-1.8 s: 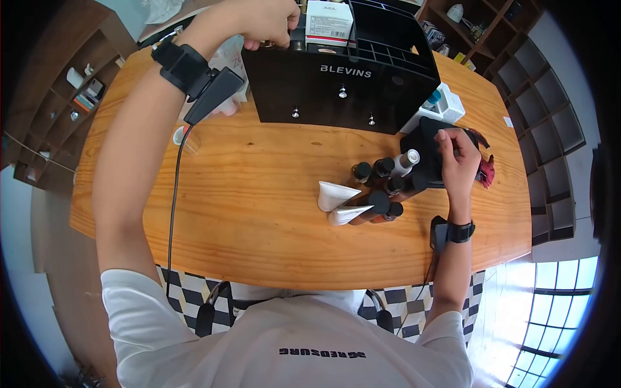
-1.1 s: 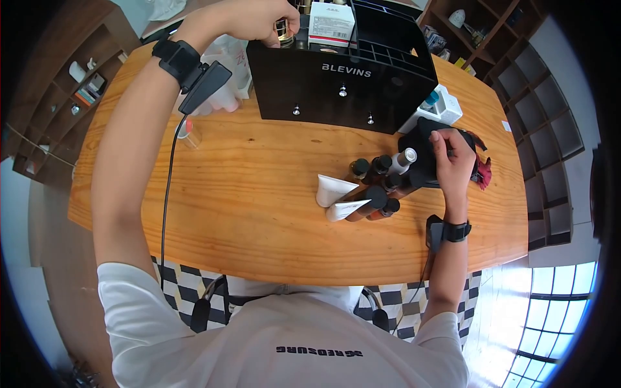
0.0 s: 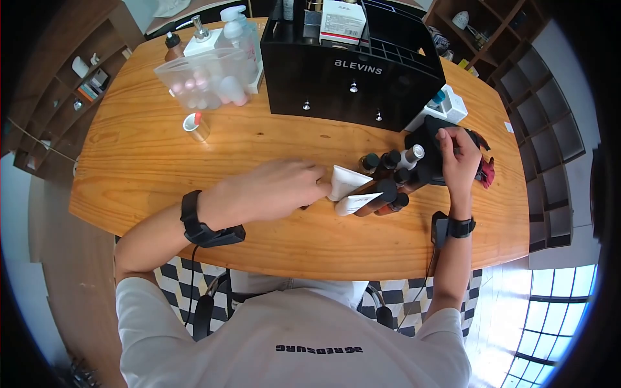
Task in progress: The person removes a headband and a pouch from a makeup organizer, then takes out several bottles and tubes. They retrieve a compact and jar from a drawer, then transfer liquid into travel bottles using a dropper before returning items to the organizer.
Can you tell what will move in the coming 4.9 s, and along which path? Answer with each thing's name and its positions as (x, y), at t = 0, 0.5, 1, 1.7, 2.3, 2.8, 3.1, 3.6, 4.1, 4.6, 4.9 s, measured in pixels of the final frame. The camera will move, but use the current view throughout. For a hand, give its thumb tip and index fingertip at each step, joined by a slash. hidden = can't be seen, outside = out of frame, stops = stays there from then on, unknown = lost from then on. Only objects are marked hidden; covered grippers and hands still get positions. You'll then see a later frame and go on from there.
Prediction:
black square compact with ornate lid: hidden hidden hidden (342, 31) (276, 174) (273, 189) (266, 200) stops
white box with red print: (343, 22) (343, 22) (343, 22) (343, 22) (343, 22) (343, 22) (343, 22) (334, 24) (336, 30) (327, 13) (287, 95)
left hand: (293, 195)/(322, 192) (309, 78)/(315, 72) (338, 42)/(333, 35) (338, 19)/(337, 2) (269, 179)/(270, 159) (265, 195)/(279, 170) (271, 190)/(272, 172) (286, 149)/(281, 154) (286, 152)/(282, 153) (286, 154)/(282, 154) (263, 120)/(268, 128)
right hand: (441, 130)/(444, 134) (445, 130)/(446, 135) (441, 131)/(445, 134) (441, 132)/(445, 136) (440, 132)/(445, 135) (441, 132)/(445, 136) (447, 123)/(449, 127) (332, 16)/outside (337, 39)/(323, 10) (322, 16)/outside (286, 104)/(259, 73)

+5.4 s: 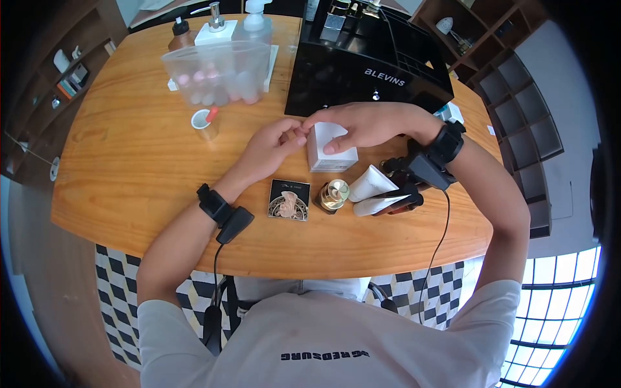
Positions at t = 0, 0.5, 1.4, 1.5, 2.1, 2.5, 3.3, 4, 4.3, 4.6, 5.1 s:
white box with red print: (332, 147) (337, 156) (342, 162) (342, 163) (345, 168) (346, 174) (354, 173) stops
small black drawer with silver knob: (325, 103) (325, 103) (325, 103) (325, 103) (325, 103) (325, 103) (326, 107) (336, 130) (337, 146) stops
square gold compact with white circle: hidden hidden hidden hidden hidden hidden hidden (325, 109) (325, 109) (331, 122) hidden
left hand: (306, 141)/(306, 133) (313, 158)/(311, 132) (299, 152)/(315, 133) (299, 152)/(314, 133) (300, 154)/(312, 143) (300, 154)/(312, 144) (315, 128)/(331, 108) (311, 136)/(320, 134) (320, 104)/(324, 103) (323, 115)/(326, 108) (340, 125)/(321, 122)
right hand: (331, 152)/(306, 128) (341, 159)/(318, 136) (354, 169)/(330, 147) (355, 169)/(329, 147) (356, 177)/(332, 156) (357, 182)/(331, 161) (484, 137)/(479, 131) (474, 138)/(472, 131) (472, 138)/(470, 132) (471, 138)/(470, 133) (463, 137)/(461, 132)

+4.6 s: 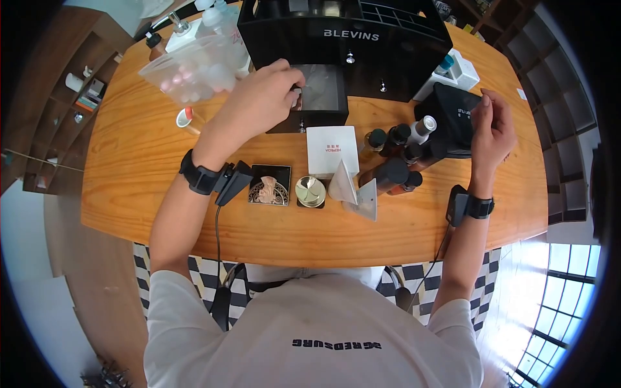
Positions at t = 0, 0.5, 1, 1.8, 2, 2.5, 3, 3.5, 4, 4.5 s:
square gold compact with white circle: (296, 98) hidden hidden hidden hidden (308, 97) (304, 97) (299, 103) (215, 137) (241, 141)
left hand: (291, 91)/(296, 83) (314, 99)/(300, 98) (313, 92)/(300, 96) (315, 96)/(286, 100) (311, 98)/(291, 99) (307, 107)/(302, 94) (304, 111)/(312, 96) (302, 102)/(310, 87) (221, 120)/(233, 84) (258, 142)/(259, 115)
right hand: (485, 97)/(483, 90) (473, 96)/(471, 90) (471, 96)/(469, 90) stops

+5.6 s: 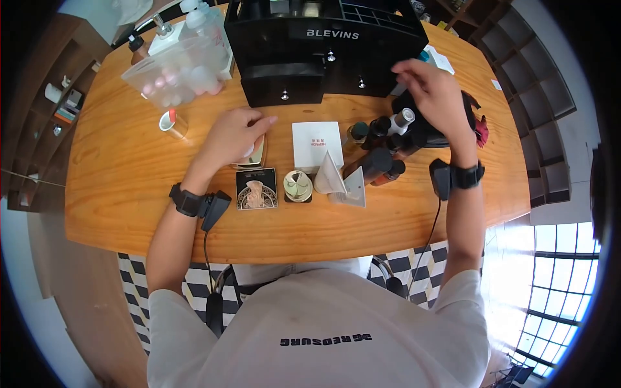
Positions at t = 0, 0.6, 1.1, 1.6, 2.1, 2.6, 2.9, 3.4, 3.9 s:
small black drawer with silver knob: (284, 91) (284, 78) stops
small black drawer with silver knob: (362, 80) (360, 78) (360, 82) (360, 87) (366, 102) (368, 113) stops
round white jar: hidden hidden hidden hidden (364, 80) (364, 86) (364, 87) (369, 92) (371, 95)
left hand: (274, 117)/(255, 141) (272, 106)/(279, 84) (257, 98)/(271, 88) (254, 95)/(270, 93) (255, 95)/(270, 93) (255, 97)/(270, 96) (254, 98)/(270, 98) stops
right hand: (408, 76)/(399, 66) (376, 91)/(362, 84) (378, 95)/(364, 86) (376, 83)/(368, 68) (392, 93)/(368, 85) (372, 89)/(359, 78) (377, 91)/(357, 75) (379, 99)/(357, 83) (386, 96)/(364, 82)

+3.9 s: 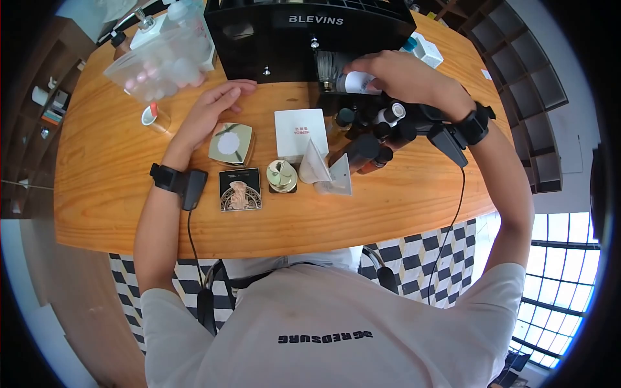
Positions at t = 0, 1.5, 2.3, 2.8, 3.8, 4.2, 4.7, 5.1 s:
round white jar: (357, 82) (357, 82) (354, 84) (432, 105) (412, 159) stops
clear ribbed glass bottle with gold cap: (327, 71) (327, 71) (327, 71) (327, 71) (327, 71) (330, 73) (347, 35) (272, 89)
right hand: (372, 83)/(349, 69) (374, 91)/(344, 70) (366, 91)/(346, 69) (454, 117)/(405, 57) (386, 82)/(352, 73) (353, 93)/(335, 93) (365, 40)/(360, 26) (281, 86)/(272, 75)

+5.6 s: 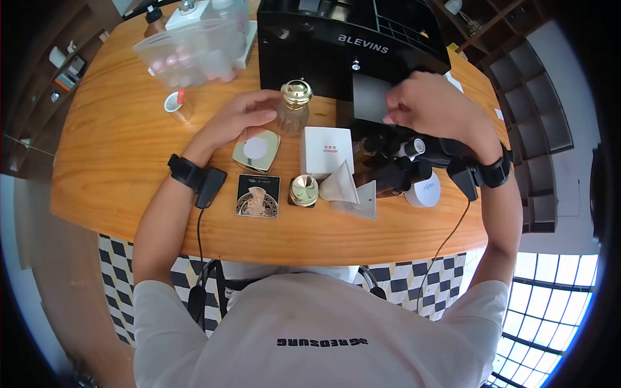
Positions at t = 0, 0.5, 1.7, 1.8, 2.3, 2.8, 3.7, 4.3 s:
small black drawer with silver knob: (387, 128) (382, 103) (377, 92) stops
clear ribbed glass bottle with gold cap: (294, 108) (294, 108) (294, 108) (294, 108) (373, 114) (411, 129) stops
small white spray bottle: (411, 148) (397, 133) (407, 144) (409, 149) stops
left hand: (275, 111)/(283, 97) (270, 110)/(280, 95) (273, 120)/(292, 109) (274, 121)/(292, 110) (272, 120)/(289, 111) (274, 114)/(287, 111) stops
right hand: (394, 114)/(398, 106) (406, 116)/(395, 105) (413, 148)/(401, 134) (398, 118)/(387, 98) (388, 115)/(383, 101) (414, 54)/(423, 57) outside outside

